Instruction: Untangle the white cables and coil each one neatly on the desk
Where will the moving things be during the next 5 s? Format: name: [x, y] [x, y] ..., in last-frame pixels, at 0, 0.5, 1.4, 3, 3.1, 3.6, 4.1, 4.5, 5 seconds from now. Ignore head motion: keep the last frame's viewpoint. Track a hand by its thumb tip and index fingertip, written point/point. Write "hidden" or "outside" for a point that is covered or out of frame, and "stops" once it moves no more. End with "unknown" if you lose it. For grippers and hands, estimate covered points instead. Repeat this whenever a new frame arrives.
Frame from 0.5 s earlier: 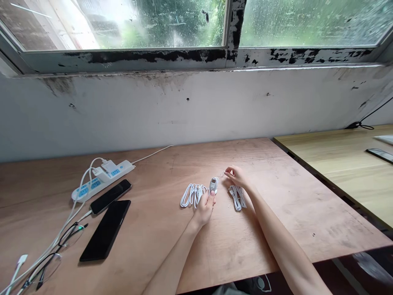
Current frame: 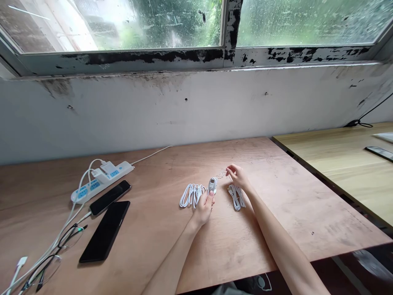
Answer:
white cable: [212, 188] [212, 189] [208, 188] [208, 189] [207, 189] [206, 187] [207, 188] [208, 188] [199, 186]
thin twist tie: [226, 172] [224, 174] [209, 190] [210, 192] [209, 192] hidden hidden hidden [206, 194]
left hand: [214, 190]/[212, 200] [216, 192]/[215, 200] [211, 190]/[208, 198] [205, 185]/[210, 196] [205, 184]/[210, 195] [204, 185]/[208, 191] unknown
right hand: [226, 169]/[226, 173] [226, 172]/[225, 175] [215, 192]/[208, 193] [208, 193]/[214, 197] [209, 193]/[214, 197] [207, 195]/[210, 197] [209, 193]/[212, 197] [211, 194]/[211, 200] [209, 194]/[207, 191]

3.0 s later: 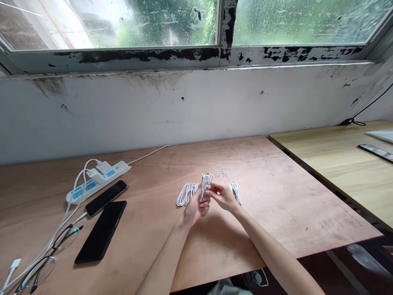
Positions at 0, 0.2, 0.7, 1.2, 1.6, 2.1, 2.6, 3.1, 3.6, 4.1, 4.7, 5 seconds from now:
white cable: [204, 188] [204, 188] [203, 186] [204, 187] [204, 187] [196, 185] [200, 185] [199, 185] [198, 184] [194, 184] [199, 185] [202, 185]
right hand: [205, 191]/[211, 196] [206, 192]/[211, 196] [204, 194]/[207, 196] [206, 191]/[209, 195] [208, 193]/[208, 199] [206, 193]/[204, 190] [205, 192]/[201, 193] [207, 192]/[205, 196] [210, 193]/[207, 198] [203, 201]/[206, 198] [207, 197]/[207, 198] [210, 194]/[208, 198]

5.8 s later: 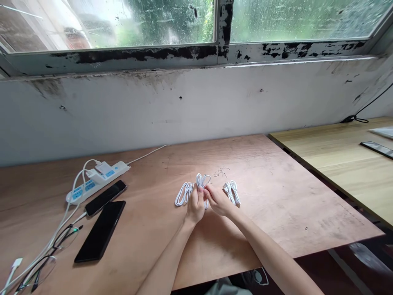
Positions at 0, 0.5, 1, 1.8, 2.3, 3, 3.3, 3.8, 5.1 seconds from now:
white cable: [200, 184] [203, 185] [204, 184] [207, 185] [210, 188] [204, 187] [210, 190] [203, 189] [202, 194]
left hand: [201, 187]/[206, 188] [203, 187]/[206, 193] [205, 186]/[206, 193] [209, 189]/[211, 193] [208, 192]/[212, 189] [207, 188]/[208, 193] [205, 192]/[211, 187] [205, 186]/[206, 192] [205, 192]/[205, 196]
right hand: [203, 191]/[206, 197] [209, 189]/[209, 194] [210, 188]/[208, 194] [213, 190]/[211, 193] [211, 189]/[217, 194] [209, 190]/[210, 196] [208, 190]/[216, 195] [210, 190]/[206, 191] [211, 193]/[204, 194]

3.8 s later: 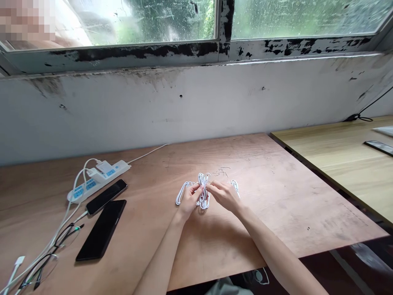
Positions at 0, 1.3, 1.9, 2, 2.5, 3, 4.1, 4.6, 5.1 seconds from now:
white cable: [203, 188] [203, 193] [207, 186] [204, 188] [207, 186] [205, 191] [202, 190] [216, 189] [222, 194]
left hand: [206, 186]/[207, 192] [206, 192]/[205, 195] [206, 189]/[209, 189] [205, 186]/[206, 191] [205, 190]/[209, 187] [206, 187]/[207, 195] [204, 185]/[204, 187] [213, 193]/[215, 190] [195, 185]/[197, 185]
right hand: [210, 189]/[207, 191] [212, 192]/[205, 194] [208, 187]/[211, 193] [209, 188]/[206, 189] [208, 187]/[214, 194] [210, 192]/[209, 198] [212, 182]/[211, 190] [213, 183]/[215, 179] [220, 189]/[218, 185]

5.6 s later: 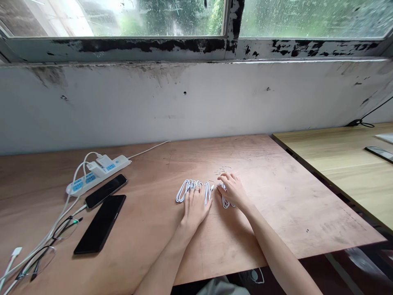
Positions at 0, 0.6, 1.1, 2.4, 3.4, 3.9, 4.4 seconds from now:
white cable: [209, 193] [208, 191] [209, 185] [212, 187] [205, 176] [199, 175] [202, 193]
left hand: [210, 198]/[206, 191] [206, 197]/[206, 194] [210, 195]/[212, 182] [190, 179]/[191, 182] [146, 167]/[149, 168] [99, 180]/[104, 178] [98, 180]/[105, 176]
right hand: [219, 185]/[218, 181] [218, 181]/[215, 182] [206, 188]/[207, 189] [216, 178]/[212, 183] [261, 157]/[261, 160] [305, 162]/[305, 164] [304, 162]/[300, 163]

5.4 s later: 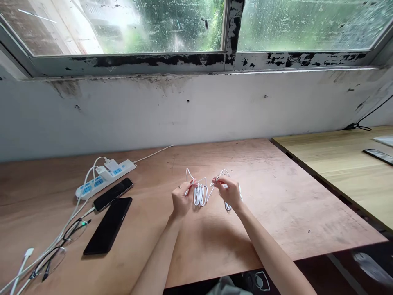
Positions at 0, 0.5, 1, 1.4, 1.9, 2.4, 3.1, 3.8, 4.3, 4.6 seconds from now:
white cable: [208, 190] [208, 191] [208, 192] [212, 189] [209, 193] [209, 187] [215, 189] [210, 184] [210, 172] [217, 174]
left hand: [197, 185]/[196, 182] [201, 188]/[201, 185] [202, 187]/[204, 184] [203, 188]/[206, 188] [206, 184]/[208, 184] [211, 188]/[211, 183] [210, 197]/[210, 193] [203, 185]/[200, 190] [204, 185]/[197, 191] [194, 183]/[185, 190]
right hand: [214, 182]/[213, 185] [215, 182]/[211, 184] [221, 177]/[217, 178] [250, 165]/[245, 166] [217, 183]/[213, 185] [214, 187]/[212, 190] [251, 166]/[250, 177] [219, 185]/[223, 191] [226, 172]/[225, 181] [236, 167]/[233, 171]

